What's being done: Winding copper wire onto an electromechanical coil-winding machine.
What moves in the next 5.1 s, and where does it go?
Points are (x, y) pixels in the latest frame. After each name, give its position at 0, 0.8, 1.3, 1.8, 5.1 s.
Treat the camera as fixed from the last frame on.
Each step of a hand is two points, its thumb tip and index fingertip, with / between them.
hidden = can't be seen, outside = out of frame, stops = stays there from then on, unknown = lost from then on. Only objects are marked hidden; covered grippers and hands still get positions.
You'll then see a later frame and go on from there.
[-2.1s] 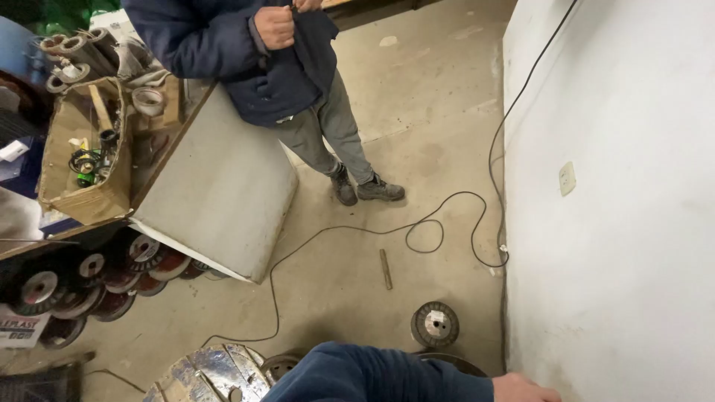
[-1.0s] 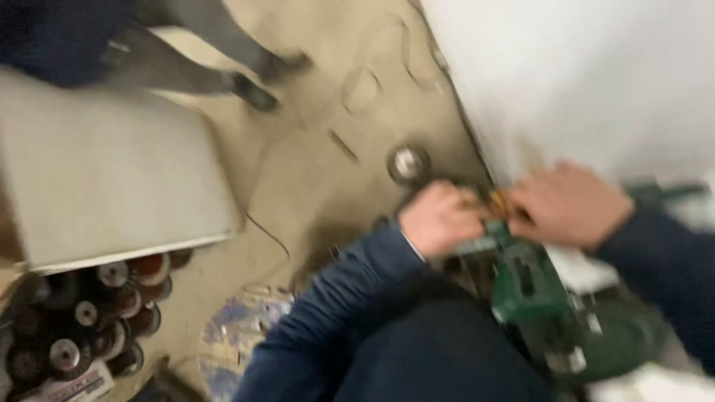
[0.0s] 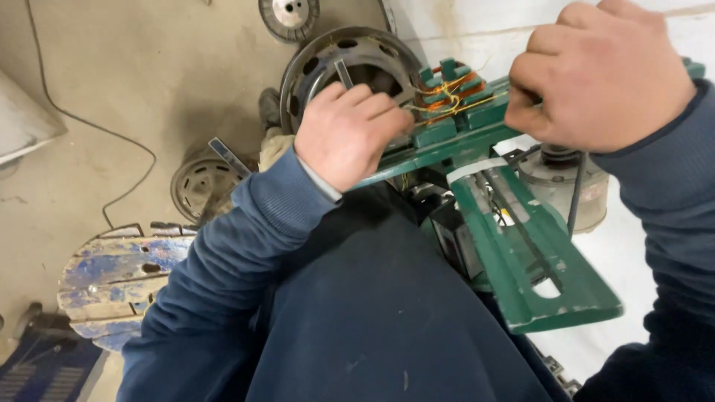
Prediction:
green cross-shaped winding frame with copper coils: (469, 140) (492, 144) (494, 162) (469, 155) hidden
short yellow tie wire: (449, 98) (487, 108) (500, 75) hidden hidden
left hand: (389, 133)/(406, 125) (469, 125)/(486, 103) (467, 130)/(475, 116) (452, 127)/(464, 120) (416, 75)/(439, 54)
right hand: (516, 101)/(542, 93) (508, 131)/(527, 112) (487, 135)/(503, 118) (476, 128)/(474, 102) unknown

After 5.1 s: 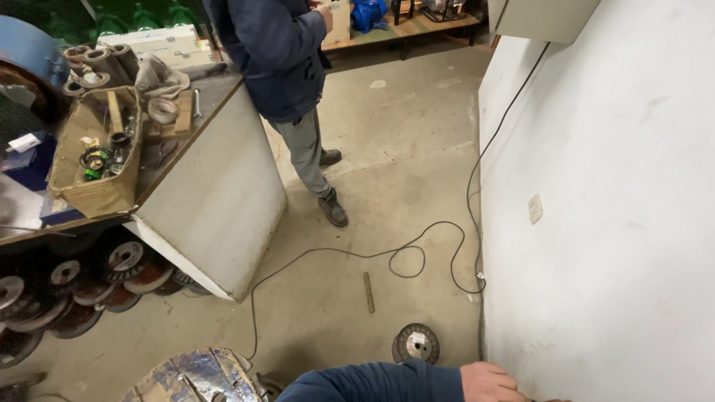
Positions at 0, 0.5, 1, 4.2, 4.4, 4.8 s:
left hand: outside/(522, 401) outside outside outside outside outside

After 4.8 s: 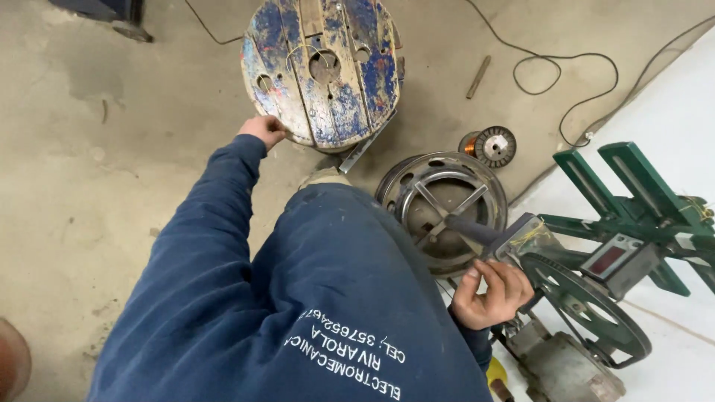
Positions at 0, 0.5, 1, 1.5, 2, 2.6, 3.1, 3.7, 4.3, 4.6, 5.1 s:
green cross-shaped winding frame with copper coils: (665, 223) (665, 223) (665, 223) (665, 223) (665, 223) (665, 223) (665, 223) (638, 231) (668, 232) outside outside
short yellow tie wire: (293, 133) (293, 133) (277, 125) (289, 73) (392, 117) (455, 137) (523, 147) (547, 135) (554, 156) (534, 166) (556, 202)
left hand: (282, 134)/(279, 129) (266, 91)/(273, 87) (267, 92)/(269, 85) (291, 50)/(292, 45) (400, 108)/(402, 108) (475, 130)/(473, 132) (556, 128)/(554, 128) (611, 116)/(612, 118) (667, 135)/(677, 139) (678, 142)/(690, 151) (703, 163)/(712, 169)
right hand: (478, 268)/(478, 264) (384, 176)/(385, 169) (361, 169)/(361, 162) (383, 159)/(384, 154) (452, 193)/(457, 185) (533, 172)/(543, 166) unknown

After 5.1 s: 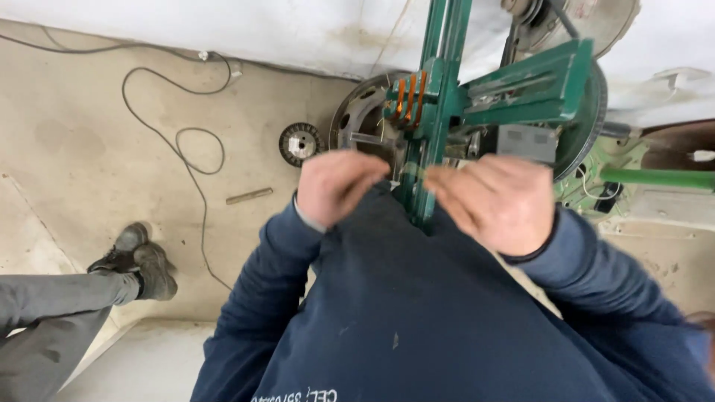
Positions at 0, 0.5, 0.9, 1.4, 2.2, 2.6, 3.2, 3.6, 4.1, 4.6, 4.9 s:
short yellow tie wire: (409, 170) (379, 94) (396, 93) (386, 92) (383, 83) (386, 81) (384, 72) (392, 79) (394, 87) (388, 78) (387, 83)
left hand: (378, 175)/(382, 167) (354, 116)/(357, 110) (382, 101)/(393, 92) (376, 95)/(385, 102) (389, 99)/(400, 93) (383, 90)/(393, 85) (378, 91)/(384, 82) (377, 89)/(378, 83) (370, 98)/(369, 96) (388, 94)/(388, 72) (390, 98)/(389, 85)
right hand: (426, 191)/(435, 179) (410, 97)/(421, 102) (410, 90)/(422, 96) (407, 92)/(425, 96) (400, 80)/(408, 79) (402, 90)/(410, 90) (397, 81)/(398, 77) (413, 88)/(421, 89) (433, 103)/(437, 93) (404, 84)/(413, 85) (399, 88)/(409, 83)

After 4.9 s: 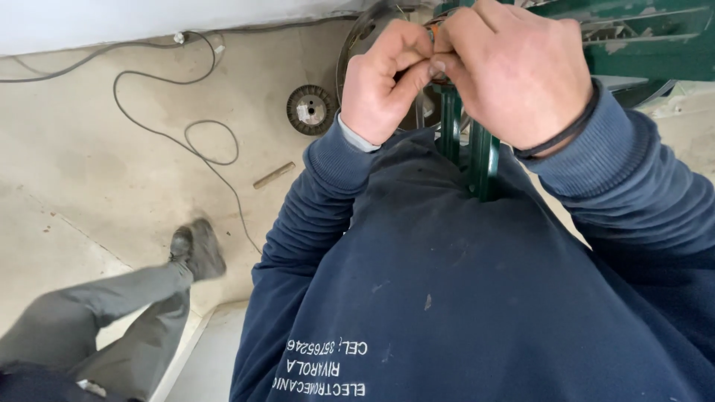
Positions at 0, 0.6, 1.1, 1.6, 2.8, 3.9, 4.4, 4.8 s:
short yellow tie wire: (433, 56) (443, 47) (432, 50) (427, 32) (408, 35) hidden hidden hidden
left hand: (431, 63)/(428, 49) (424, 63)/(426, 50) (423, 58)/(418, 49) (423, 53)/(423, 46) (427, 98)/(429, 95) (492, 268)/(487, 271) (484, 309)/(480, 318) (486, 305)/(485, 307)
right hand: (448, 56)/(463, 48) (460, 61)/(460, 46) (446, 61)/(457, 57) (446, 41)/(437, 24) (448, 9)/(456, 11) (653, 173)/(641, 174) (642, 186)/(630, 183) (640, 199)/(626, 198)

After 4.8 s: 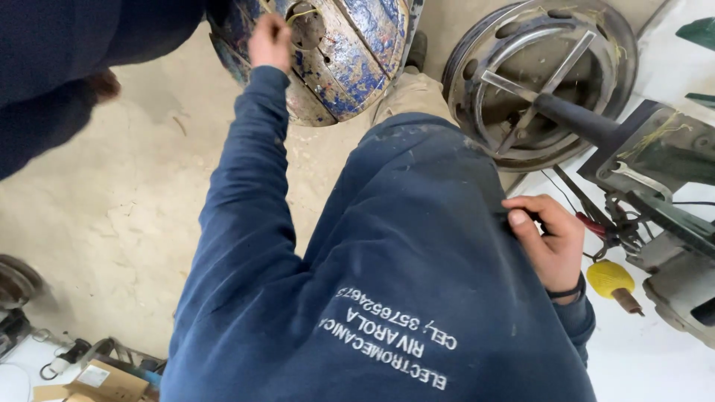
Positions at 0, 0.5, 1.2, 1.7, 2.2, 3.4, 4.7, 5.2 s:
short yellow tie wire: (297, 16) (519, 147) outside outside outside outside outside outside
left hand: (291, 31)/(288, 28) (506, 139)/(510, 132) outside outside/(603, 19) outside outside outside unknown
right hand: (515, 213)/(510, 203) (536, 171)/(535, 158) (698, 13)/(698, 24) outside outside outside unknown

